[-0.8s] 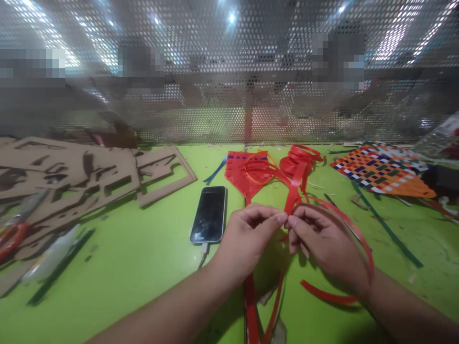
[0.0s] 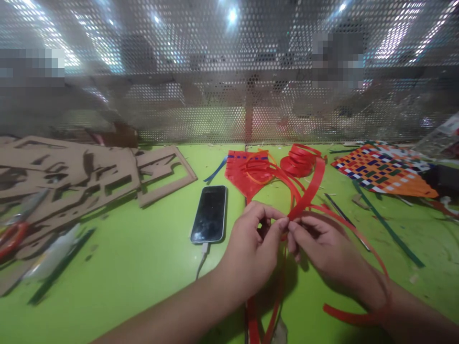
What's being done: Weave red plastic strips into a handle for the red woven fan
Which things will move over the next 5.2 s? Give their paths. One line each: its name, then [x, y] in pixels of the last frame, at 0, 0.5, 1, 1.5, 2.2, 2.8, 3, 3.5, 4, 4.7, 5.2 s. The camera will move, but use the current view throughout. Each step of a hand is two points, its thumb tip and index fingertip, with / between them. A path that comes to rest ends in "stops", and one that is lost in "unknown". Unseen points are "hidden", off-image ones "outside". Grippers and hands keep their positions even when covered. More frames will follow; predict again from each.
curved red plastic strip: [310, 207] [305, 209] [300, 212] [299, 209] [300, 204] [284, 216] [284, 213] [264, 201] [263, 200] [321, 181] [309, 186]
long looped red handle strips: [283, 263] [283, 263] [283, 263] [283, 263] [283, 263] [283, 263] [283, 263] [283, 263] [283, 263] [295, 233] [288, 232]
left hand: [285, 218]/[285, 226] [282, 222]/[285, 230] [276, 222]/[284, 227] [276, 220]/[285, 229] [283, 220]/[291, 229] [301, 223]/[293, 228] [303, 223]/[298, 228] [272, 197]/[275, 214] [270, 196]/[274, 210] [283, 245]/[296, 230] [283, 241]/[286, 229]
right hand: [283, 225]/[289, 243] [290, 225]/[296, 248] [285, 226]/[294, 246] [285, 224]/[293, 248] [289, 220]/[300, 240] [285, 242]/[302, 256] [283, 231]/[283, 240] [298, 196]/[297, 206] [297, 200]/[293, 207] [316, 180]/[321, 186] [303, 189]/[305, 196]

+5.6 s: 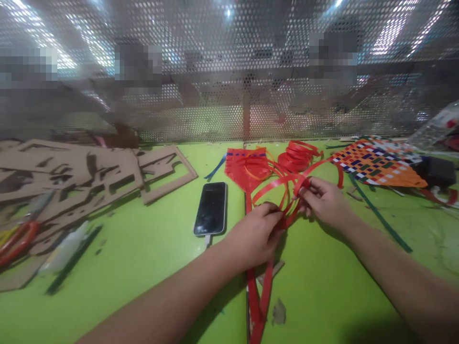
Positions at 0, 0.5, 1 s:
curved red plastic strip: [300, 182] [295, 187] [286, 197]
left hand: [281, 229]/[286, 220] [275, 224]/[281, 223] [277, 226]/[277, 226]
right hand: [295, 190]/[298, 195] [292, 196]/[296, 201] [288, 205]/[291, 214]

